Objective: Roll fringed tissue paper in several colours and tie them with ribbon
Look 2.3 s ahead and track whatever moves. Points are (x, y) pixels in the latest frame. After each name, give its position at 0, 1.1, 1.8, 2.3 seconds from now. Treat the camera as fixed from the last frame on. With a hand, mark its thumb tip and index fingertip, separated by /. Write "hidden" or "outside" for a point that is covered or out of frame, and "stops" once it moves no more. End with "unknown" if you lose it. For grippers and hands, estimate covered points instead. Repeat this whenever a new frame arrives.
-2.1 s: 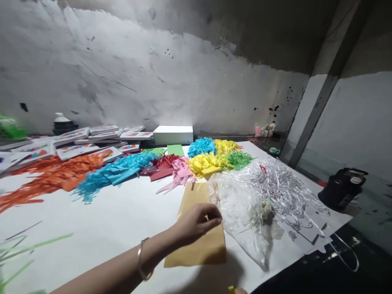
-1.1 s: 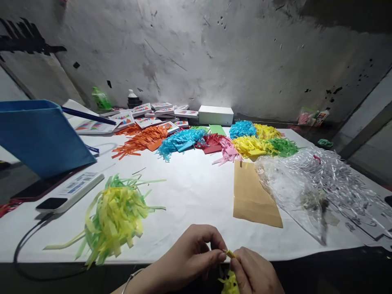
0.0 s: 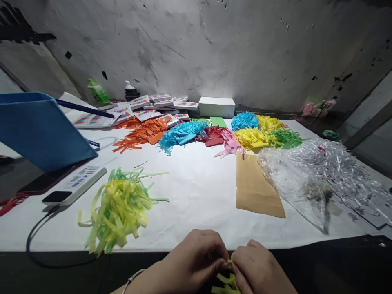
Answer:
yellow tissue paper tassel: (228, 281) (228, 271) (227, 274) (222, 277)
left hand: (227, 261)/(227, 268) (224, 257)/(226, 264) (220, 256)/(225, 263) (213, 255)/(217, 264)
right hand: (230, 266)/(239, 281) (234, 258)/(229, 268) (235, 259)/(234, 273) (228, 259)/(221, 253)

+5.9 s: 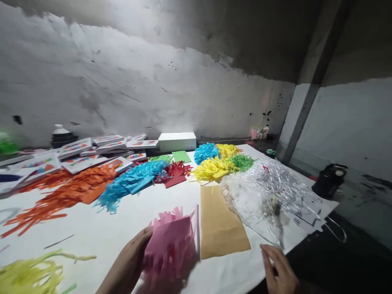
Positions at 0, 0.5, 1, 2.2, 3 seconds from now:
stack of pink fringed tissue paper: hidden hidden (173, 257) (176, 267) (173, 269)

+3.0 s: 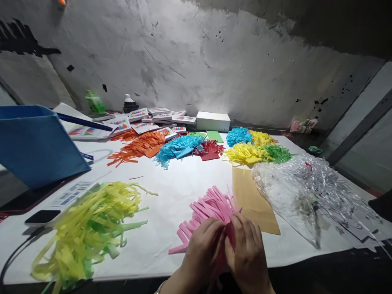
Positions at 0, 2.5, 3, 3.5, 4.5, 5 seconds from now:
stack of pink fringed tissue paper: (211, 220) (221, 149) stops
pink fringed tissue sheet: hidden (258, 214) (233, 237) (233, 244) (209, 225) (208, 227)
left hand: (221, 229)/(228, 230) (260, 210)/(265, 197) (230, 243)/(230, 205) (240, 240)/(242, 249) (200, 244)/(214, 239) unknown

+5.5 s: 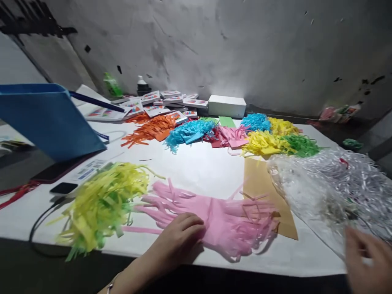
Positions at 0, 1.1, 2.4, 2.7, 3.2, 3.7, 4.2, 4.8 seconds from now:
pink fringed tissue sheet: (211, 220) (208, 227) (207, 225) (209, 224) (209, 224) (209, 233) (208, 231) (211, 235)
left hand: (199, 236)/(206, 235) (191, 240)/(201, 241) (200, 231)/(201, 235) (196, 223)/(196, 229) (203, 224)/(205, 217) (197, 231)/(199, 236) (199, 225)/(202, 228) (204, 231)/(202, 235)
right hand: (333, 233)/(331, 223) (223, 239)/(212, 233) (220, 240)/(211, 234) (222, 221)/(222, 231) (214, 229)/(211, 233) (224, 237)/(218, 237) (216, 231)/(212, 238) (226, 233)/(219, 238)

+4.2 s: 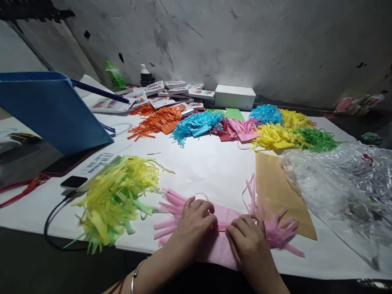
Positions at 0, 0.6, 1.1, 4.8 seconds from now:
pink fringed tissue sheet: (222, 228) (226, 233) (227, 228) (266, 292)
left hand: (212, 221)/(215, 225) (218, 228)/(216, 232) (220, 226)/(219, 230) outside/(286, 292)
right hand: (231, 229)/(227, 235) (242, 232)/(234, 236) (239, 226)/(232, 232) unknown

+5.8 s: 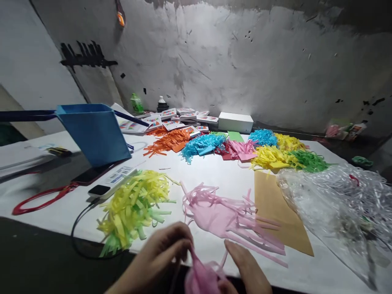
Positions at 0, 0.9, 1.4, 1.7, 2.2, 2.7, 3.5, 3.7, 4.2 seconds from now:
pink fringed tissue sheet: (202, 276) (146, 195) stops
pink fringed tissue sheet: (217, 217) (227, 236) (230, 247) (226, 242) (224, 240) (227, 253) (230, 250) (230, 263) (229, 260)
left hand: (188, 239)/(190, 243) (212, 235)/(219, 217) (216, 260)/(225, 263) (209, 239)/(215, 243) (207, 232)/(211, 237) (223, 265)/(229, 269) (218, 246)/(222, 255) (219, 263)/(221, 269) (215, 252)/(215, 260)

